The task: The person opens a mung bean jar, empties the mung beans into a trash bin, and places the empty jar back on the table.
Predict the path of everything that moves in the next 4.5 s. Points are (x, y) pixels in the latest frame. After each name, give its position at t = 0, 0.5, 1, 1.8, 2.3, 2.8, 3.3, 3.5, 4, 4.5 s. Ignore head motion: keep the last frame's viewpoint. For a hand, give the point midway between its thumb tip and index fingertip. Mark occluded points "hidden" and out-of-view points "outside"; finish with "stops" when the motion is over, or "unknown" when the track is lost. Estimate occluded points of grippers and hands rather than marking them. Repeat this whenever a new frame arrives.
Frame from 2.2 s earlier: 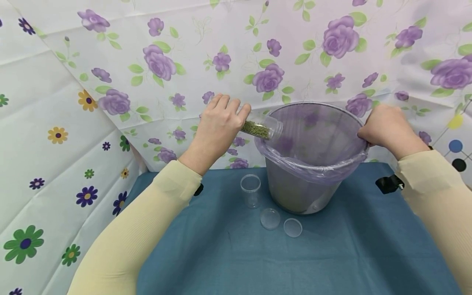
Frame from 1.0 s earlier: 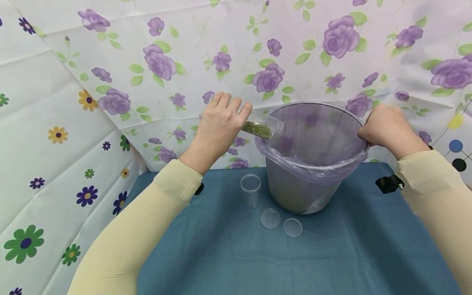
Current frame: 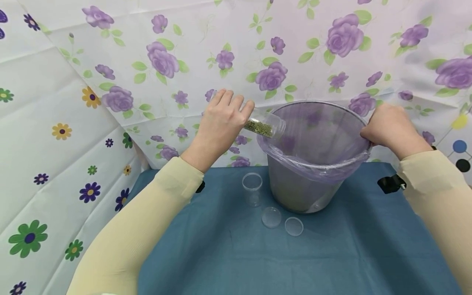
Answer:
tall clear plastic jar: (248, 119) (248, 118) (249, 117) (251, 116) (251, 115) (251, 115) (251, 114) (252, 114) stops
left hand: (240, 107) (241, 105) (242, 105) (244, 103) (244, 103) (244, 103) (245, 103) (246, 103) (249, 103) (251, 102)

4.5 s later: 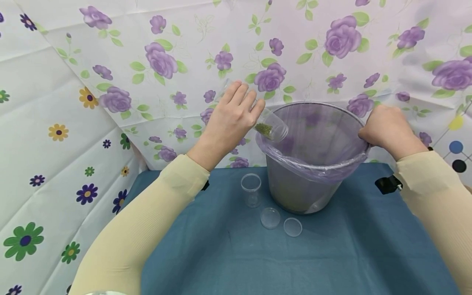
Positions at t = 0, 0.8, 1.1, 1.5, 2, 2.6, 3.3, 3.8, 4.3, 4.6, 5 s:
tall clear plastic jar: (254, 113) (255, 112) (255, 112) (254, 112) (255, 114) (253, 112) (256, 112) (254, 112) (254, 114) (252, 115) (242, 117)
left hand: (250, 103) (251, 102) (250, 102) (247, 103) (247, 104) (249, 104) (252, 104) (247, 104) (247, 105) (246, 106) (234, 116)

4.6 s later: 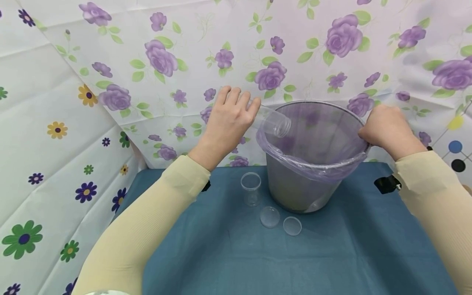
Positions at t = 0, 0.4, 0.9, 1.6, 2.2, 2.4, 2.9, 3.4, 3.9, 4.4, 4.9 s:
tall clear plastic jar: (253, 114) (242, 116) (212, 138) (214, 175) (223, 182) (224, 183) stops
left hand: (246, 104) (235, 114) (214, 148) (219, 180) (227, 187) (229, 188) (230, 188) (230, 189) (223, 189) (214, 205) (179, 194)
right hand: (363, 133) (362, 133) (362, 133) (362, 136) (353, 135) (353, 131) (364, 136) (352, 178) (321, 213) (312, 218) (325, 212)

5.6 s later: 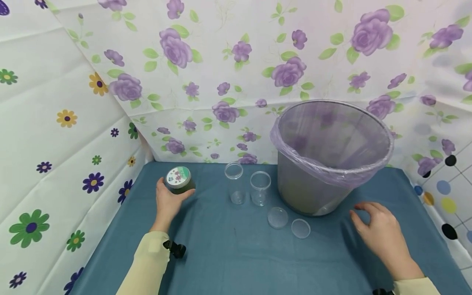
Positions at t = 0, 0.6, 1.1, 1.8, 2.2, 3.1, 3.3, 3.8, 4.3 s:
short jar of mung beans: (181, 184) (180, 184) (187, 192) (224, 208) (251, 211) (269, 213) stops
jar lid with floral label: (178, 177) (178, 177) (187, 186) (228, 201) (258, 208) (280, 212) (281, 210) stops
left hand: (177, 181) (180, 180) (189, 189) (227, 203) (253, 208) (269, 210) stops
right hand: (346, 208) (343, 213) (339, 216) (321, 221) (298, 219) (272, 209) stops

